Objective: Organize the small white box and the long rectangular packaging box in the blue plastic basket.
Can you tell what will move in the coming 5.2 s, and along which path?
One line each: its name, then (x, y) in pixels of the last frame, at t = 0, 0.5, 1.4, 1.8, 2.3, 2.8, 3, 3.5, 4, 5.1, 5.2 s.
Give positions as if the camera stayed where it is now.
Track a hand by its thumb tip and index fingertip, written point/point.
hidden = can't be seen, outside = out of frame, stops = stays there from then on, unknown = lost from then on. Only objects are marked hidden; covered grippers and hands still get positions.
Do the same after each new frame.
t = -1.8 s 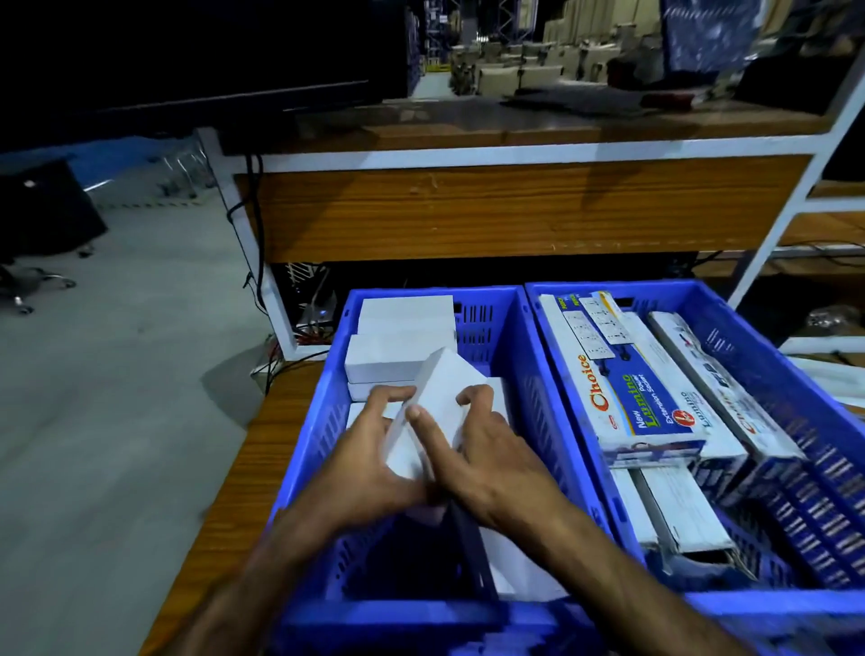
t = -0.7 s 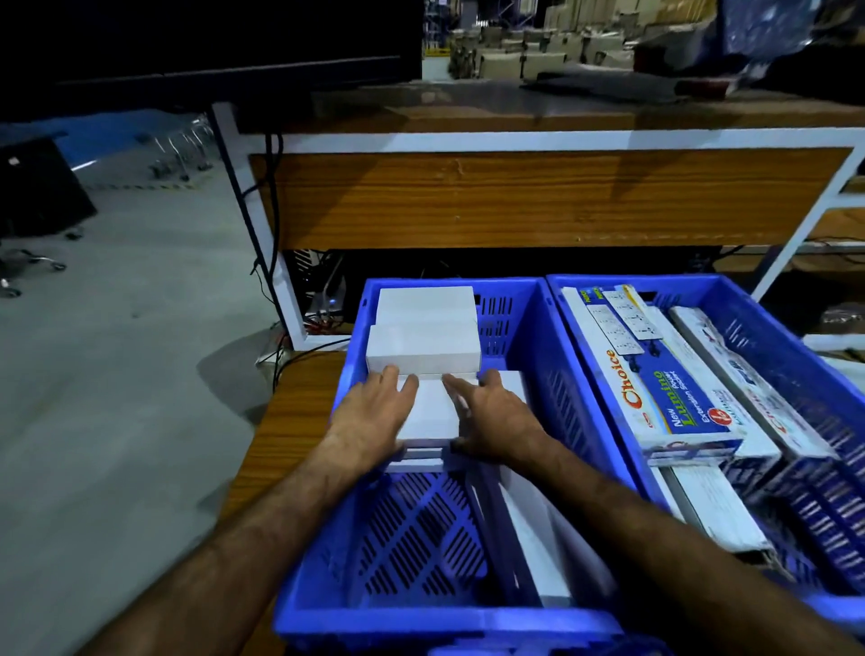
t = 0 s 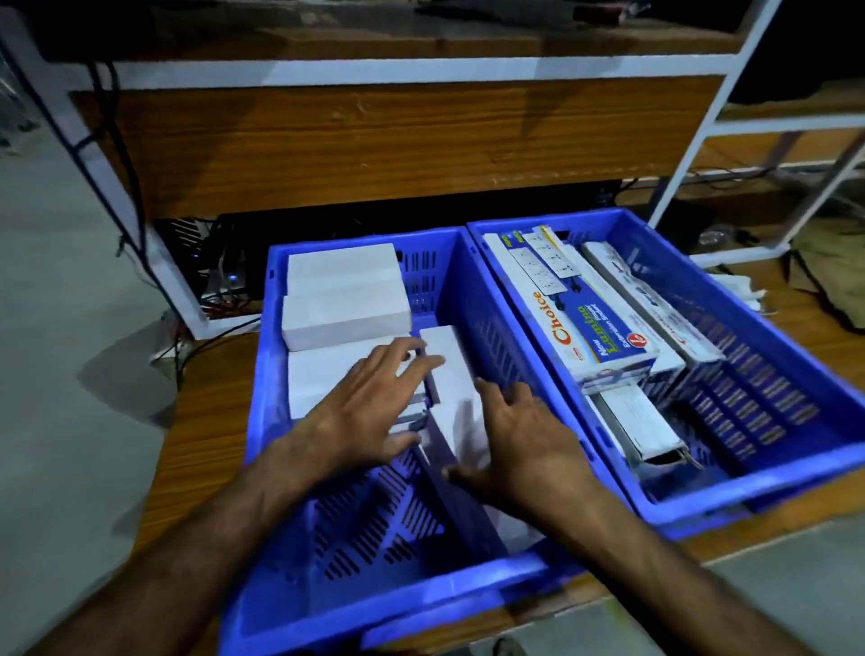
small white box: (473, 467) (474, 459) (371, 424) (370, 444) (380, 473) (384, 464) (386, 461) (395, 481) (395, 481) hidden hidden
small white box: hidden hidden (486, 439) (486, 439) (486, 439) (486, 439) (486, 439) (480, 453) (485, 445) (393, 449) (392, 451)
left hand: (419, 435)/(438, 358) (467, 494)/(495, 418) (375, 418)/(349, 420) (361, 517)/(355, 389) (344, 457)/(347, 428) (350, 439)/(355, 423) (356, 450)/(357, 432) (438, 467)/(502, 405) (444, 467)/(504, 401) (386, 420)/(384, 416) (385, 427)/(374, 410)
right hand: (437, 468)/(477, 377) (476, 490)/(504, 412) (442, 450)/(422, 369) (407, 482)/(399, 399) (403, 436)/(399, 421) (420, 466)/(429, 457) (419, 442)/(419, 437) (495, 489)/(501, 451) (458, 520)/(508, 428) (441, 466)/(414, 389) (441, 471)/(411, 395)

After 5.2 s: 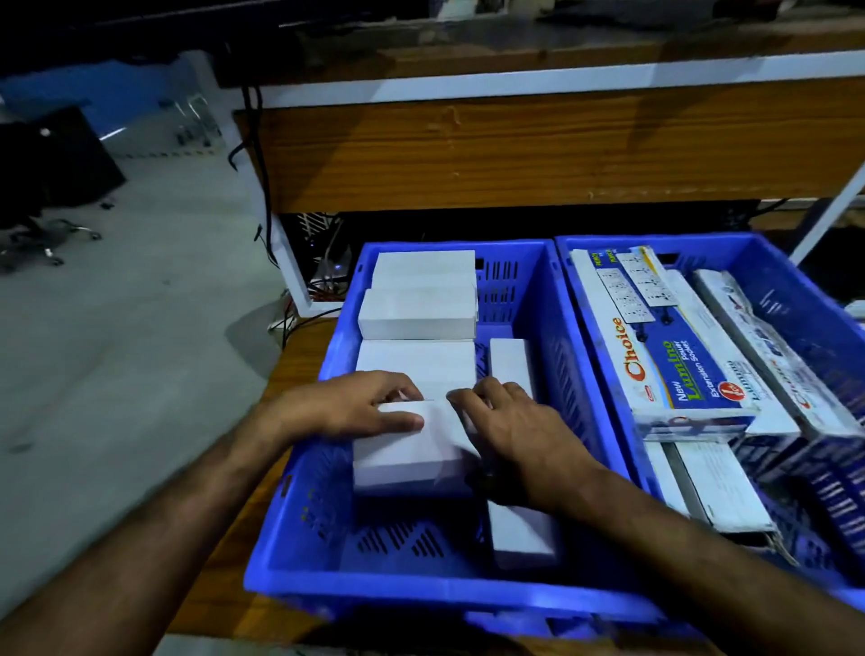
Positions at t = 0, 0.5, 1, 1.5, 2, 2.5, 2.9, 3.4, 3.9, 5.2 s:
small white box: (412, 446) (423, 440) (419, 439) (363, 434) (363, 434) (363, 434) (363, 434) hidden hidden hidden
small white box: (522, 527) (522, 527) (522, 527) (506, 481) (508, 473) (523, 442) (481, 396) (420, 430) (427, 420) (425, 416)
small white box: (510, 364) (510, 364) (510, 364) (510, 364) (510, 364) (510, 364) (510, 364) (510, 364) (510, 364) (512, 393)
left hand: (424, 424)/(421, 406) (388, 468)/(399, 411) (397, 468)/(406, 405) (465, 498)/(527, 436) (494, 496)/(539, 445) (497, 440)/(543, 368) (440, 426)/(476, 340) (408, 475)/(423, 389) (395, 462)/(411, 386) (519, 352)/(507, 336)
right hand: (473, 480)/(456, 399) (469, 471)/(461, 433) (464, 460)/(459, 418) (514, 505)/(527, 478) (504, 502)/(547, 454) (501, 410)/(546, 440) (520, 354)/(506, 401) (458, 452)/(449, 387) (457, 451)/(451, 392) (484, 423)/(532, 391)

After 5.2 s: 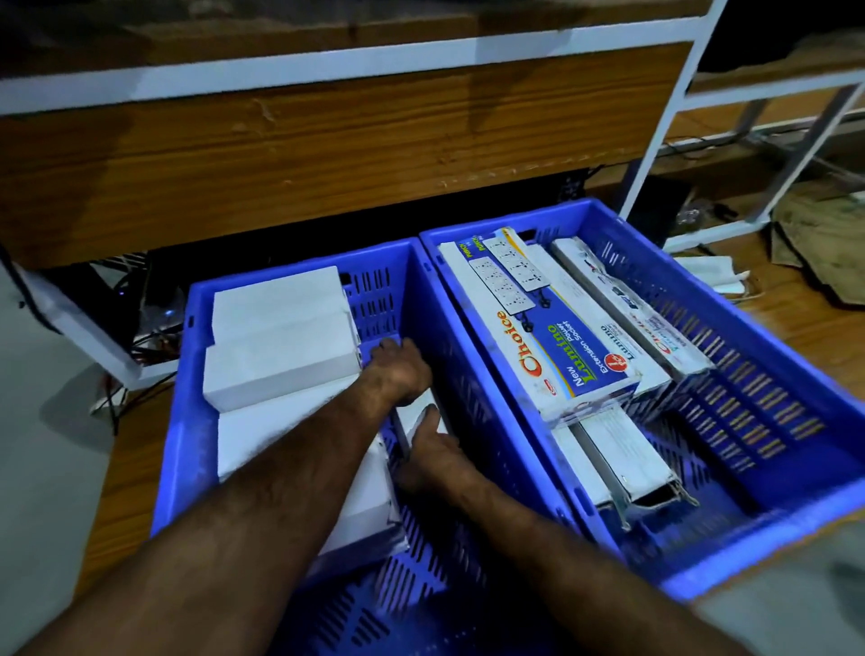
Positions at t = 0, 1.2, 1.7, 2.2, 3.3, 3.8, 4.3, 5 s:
small white box: (418, 417) (349, 616) (341, 648) (344, 642) (338, 625) (338, 625) (338, 625) hidden
small white box: (281, 360) (281, 360) (281, 360) (281, 360) (290, 360) (290, 351) (287, 494) (334, 642)
left hand: (413, 365)/(397, 349) (334, 651)/(306, 553) (295, 617)/(299, 602) (312, 641)/(287, 615) (286, 403)/(260, 329) (282, 396)/(254, 314) (289, 559)/(266, 439) outside/(322, 562)
right hand: (396, 461)/(437, 405) (423, 649)/(391, 540) (364, 587)/(352, 582) (359, 604)/(374, 596) (327, 372)/(324, 348) (330, 379)/(332, 343) (358, 548)/(322, 462) (370, 603)/(344, 565)

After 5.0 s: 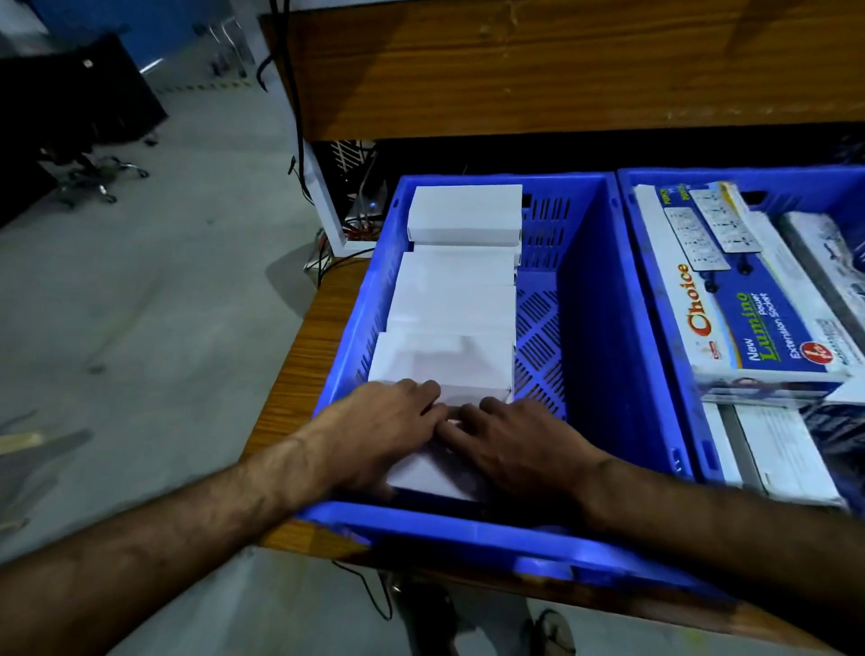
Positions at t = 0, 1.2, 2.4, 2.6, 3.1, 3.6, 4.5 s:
small white box: (435, 467) (433, 436) (433, 436) (433, 436) hidden hidden hidden
small white box: (465, 214) (466, 209) (457, 235) (449, 302) (434, 446) (441, 438) (466, 405)
left hand: (400, 487)/(442, 410) (448, 246)/(439, 193) (434, 288)/(431, 208) (428, 352)/(438, 263) (404, 490)/(423, 401) (399, 493)/(421, 400) (530, 247)/(510, 223)
right hand: (471, 451)/(457, 421) (469, 250)/(488, 191) (478, 280)/(489, 202) (488, 352)/(484, 268) (471, 510)/(462, 411) (475, 494)/(460, 404) (492, 257)/(533, 233)

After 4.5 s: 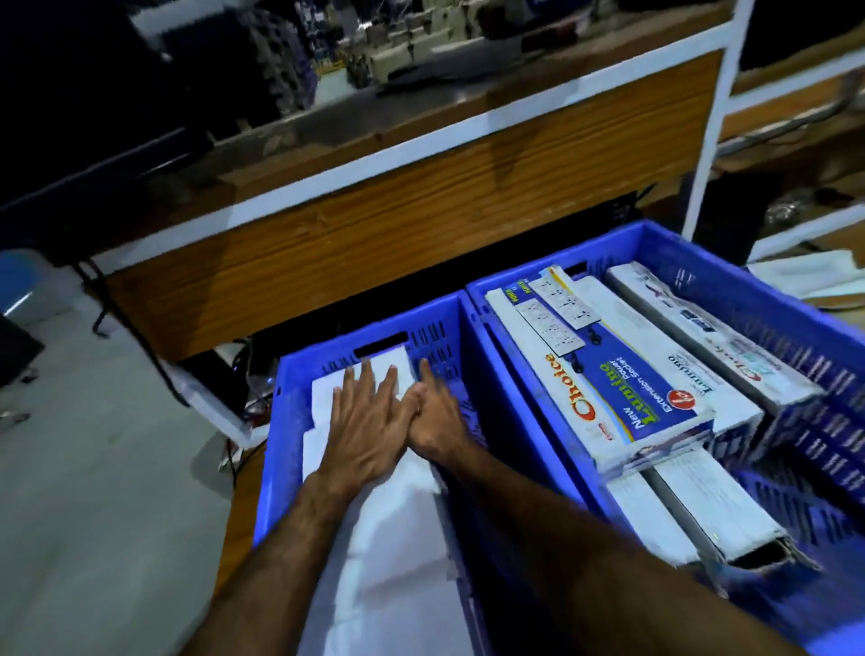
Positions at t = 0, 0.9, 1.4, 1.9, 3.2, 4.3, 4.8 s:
blue plastic basket: (412, 500) (412, 500) (412, 500) (412, 500) (412, 500) (410, 586) (441, 588)
blue plastic basket with long boxes: (689, 413) (689, 413) (689, 413) (689, 413) (689, 413) (712, 419) (674, 410)
right hand: (388, 407)/(420, 365) (396, 396)/(438, 379) unknown

